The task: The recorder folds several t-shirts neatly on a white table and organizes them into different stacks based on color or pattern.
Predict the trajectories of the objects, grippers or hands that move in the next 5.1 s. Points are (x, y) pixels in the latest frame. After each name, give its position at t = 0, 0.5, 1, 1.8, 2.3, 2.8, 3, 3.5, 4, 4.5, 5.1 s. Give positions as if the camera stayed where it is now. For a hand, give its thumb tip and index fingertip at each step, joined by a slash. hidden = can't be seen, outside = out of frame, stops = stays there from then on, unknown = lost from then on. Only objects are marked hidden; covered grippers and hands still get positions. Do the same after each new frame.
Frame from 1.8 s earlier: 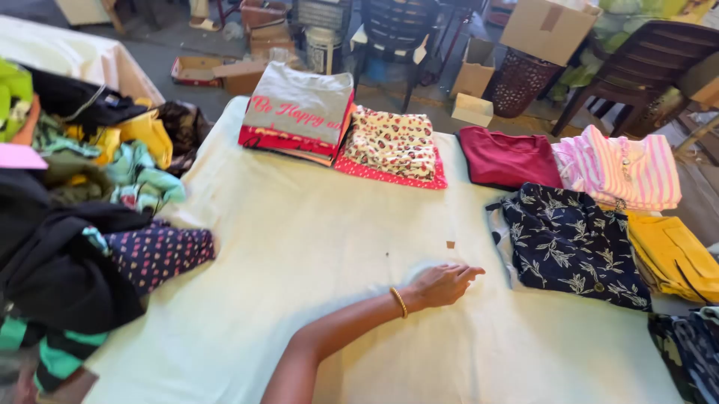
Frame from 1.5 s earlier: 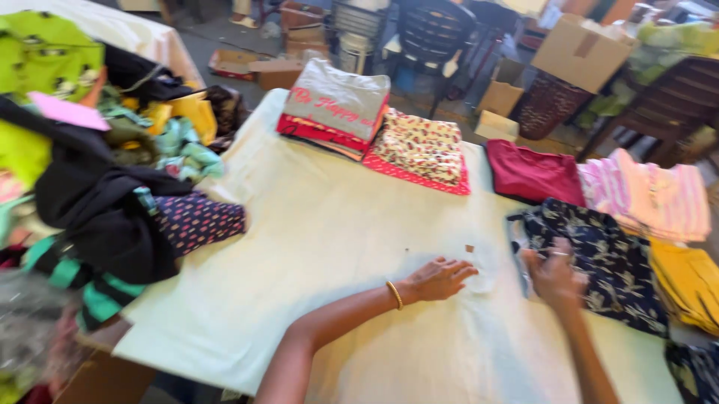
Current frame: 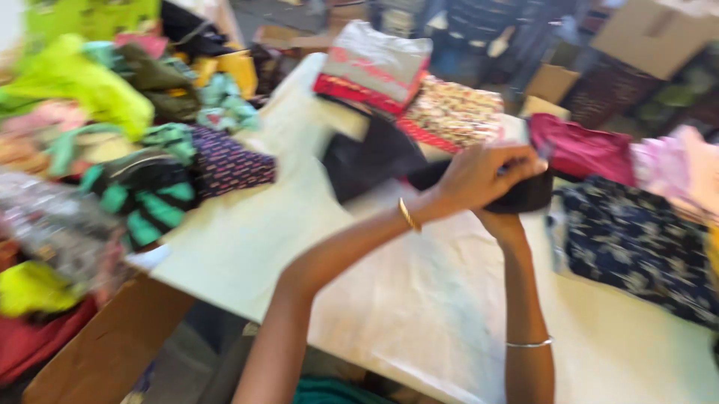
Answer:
black t-shirt with red OMG print: (393, 163) (488, 174) (554, 255) (457, 231) (438, 221) (450, 228) (451, 200) (411, 191) (459, 193) (569, 229) (582, 252)
left hand: (532, 162)/(525, 157) (418, 93)/(419, 86) (417, 101)/(416, 108) (439, 176)/(431, 154) (487, 306)/(512, 283) (515, 194)/(502, 185) (483, 144)/(463, 145) (492, 170)/(481, 161) (429, 97)/(398, 63) (367, 90)/(346, 69) (466, 218)/(470, 206)
right hand: (471, 199)/(486, 173) (633, 196)/(626, 208) outside (530, 209)/(550, 186) (546, 210)/(570, 182) (544, 196)/(559, 175) (457, 229)/(468, 192) (401, 240)/(400, 224) (523, 233)/(543, 203) outside outside

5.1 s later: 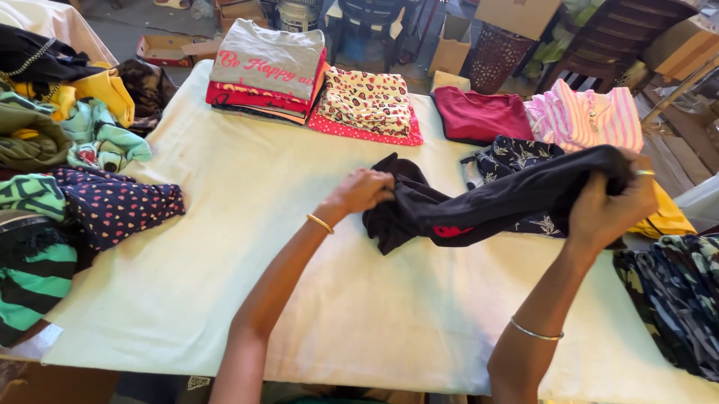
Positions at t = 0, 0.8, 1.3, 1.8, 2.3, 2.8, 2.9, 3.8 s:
black t-shirt with red OMG print: (489, 204) (425, 276) (387, 223) (383, 218) (383, 208) (384, 222) (383, 225) (376, 259)
left hand: (389, 198)/(389, 186) (280, 134)/(285, 129) (315, 73)/(307, 70) (299, 171)/(274, 165) (300, 227)/(306, 219) (279, 261)/(284, 274) (278, 259)/(288, 269) (250, 343)/(238, 321)
right hand: (603, 171)/(609, 159) (634, 285)/(609, 263) (536, 132)/(540, 133) (483, 197)/(499, 222) (489, 251)/(483, 250) (501, 300)/(494, 295) (507, 297)/(499, 291) (491, 388)/(499, 352)

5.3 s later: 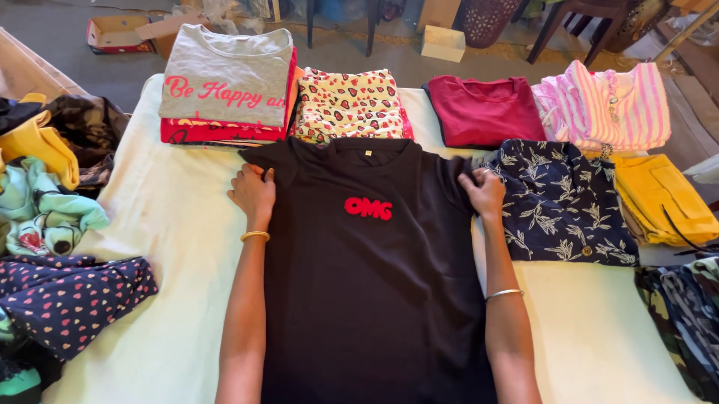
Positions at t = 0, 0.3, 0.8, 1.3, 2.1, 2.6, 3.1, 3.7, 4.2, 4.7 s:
black t-shirt with red OMG print: (371, 275) (368, 272) (372, 271) (378, 272) (389, 292) (389, 292) (394, 293) (397, 283) (397, 288) (367, 286)
left hand: (271, 169)/(252, 168) (251, 158)/(240, 160) (246, 156)/(244, 162) (244, 156)/(237, 168) (236, 181)/(220, 182) (304, 285)/(272, 288) (302, 358)/(275, 347) (289, 347)/(259, 325) (402, 253)/(391, 235) (488, 187)/(475, 156)
right hand: (463, 175)/(474, 175) (491, 166)/(504, 166) (491, 171)/(504, 169) (499, 159)/(507, 163) (544, 168)/(560, 162) (493, 328)/(513, 296) (510, 368)/(526, 360) (510, 370)/(529, 361) (500, 362)/(531, 353) (503, 365)/(531, 361)

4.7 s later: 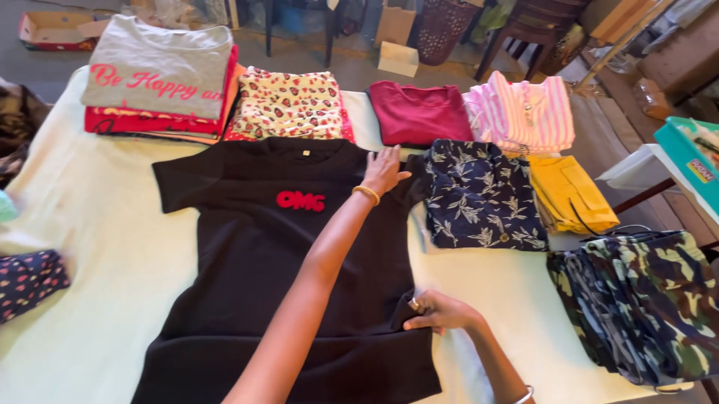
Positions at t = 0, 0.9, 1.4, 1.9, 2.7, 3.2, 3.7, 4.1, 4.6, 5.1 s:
black t-shirt with red OMG print: (298, 269) (324, 247) (317, 201) (334, 12) (303, 252) (306, 247) (300, 245) (302, 238) (302, 248) (292, 254)
left hand: (409, 175)/(397, 148) (302, 60)/(287, 45) outside outside (98, 364)/(88, 328) (143, 252)/(129, 249) (141, 271)/(107, 255) (138, 285)/(123, 280) (115, 308)/(110, 302) (115, 255)/(104, 228)
right hand: (406, 326)/(430, 321) (446, 254)/(428, 256) (450, 194)/(471, 200) (534, 53)/(531, 38) (479, 330)/(475, 321) (473, 258)/(473, 248) (444, 286)/(471, 267) (457, 280)/(465, 278) (470, 311)/(475, 303) (466, 250)/(468, 234)

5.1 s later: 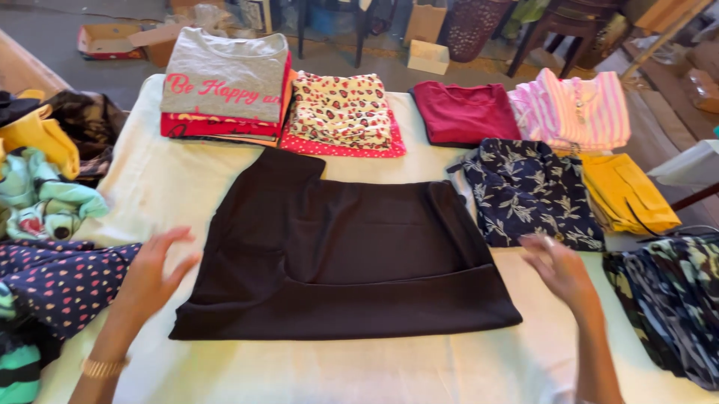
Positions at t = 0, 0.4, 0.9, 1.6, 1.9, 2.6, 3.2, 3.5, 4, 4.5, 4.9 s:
black t-shirt with red OMG print: (354, 258) (349, 252) (354, 256) (353, 268) (359, 280) (354, 254) (349, 246) (344, 249) (348, 247) (300, 247) (304, 245)
left hand: (197, 258)/(186, 232) (250, 152)/(220, 149) (266, 144)/(253, 135) (223, 219)/(224, 191) (222, 241)/(229, 222) (227, 189)/(219, 186) (224, 184)/(214, 181) (238, 171)/(225, 154) (217, 218)/(201, 190) (252, 219)/(246, 194) (288, 214)/(274, 204)
right hand: (525, 256)/(527, 240) (436, 181)/(432, 167) (467, 186)/(474, 177) (510, 225)/(515, 218) (510, 254)/(509, 240) (480, 191)/(484, 187) (475, 192)/(482, 182) (477, 228)/(501, 246) (461, 245)/(491, 252) (354, 224)/(369, 212) (374, 224)/(370, 197)

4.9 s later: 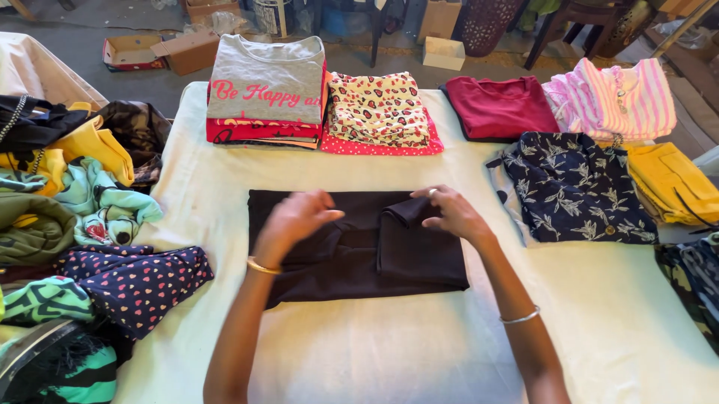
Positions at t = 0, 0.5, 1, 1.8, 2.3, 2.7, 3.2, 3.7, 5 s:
black t-shirt with red OMG print: (357, 245) (351, 240) (353, 242) (354, 244) (364, 243) (362, 240) (361, 242) (372, 245) (412, 239)
left hand: (341, 214)/(325, 205) (397, 253)/(376, 241) (396, 274)/(376, 237) (348, 223)/(326, 204) (278, 191)/(246, 188) (276, 197)/(254, 199) (271, 193)/(257, 194) (286, 170)/(282, 163) (380, 203)/(368, 200)
right hand: (425, 222)/(419, 196) (423, 194)/(422, 189) (397, 198)/(397, 189) (358, 230)/(385, 188) (279, 316)/(271, 270) (267, 304)/(253, 287) (282, 276)/(265, 268) (340, 283)/(341, 264) (467, 251)/(467, 245)

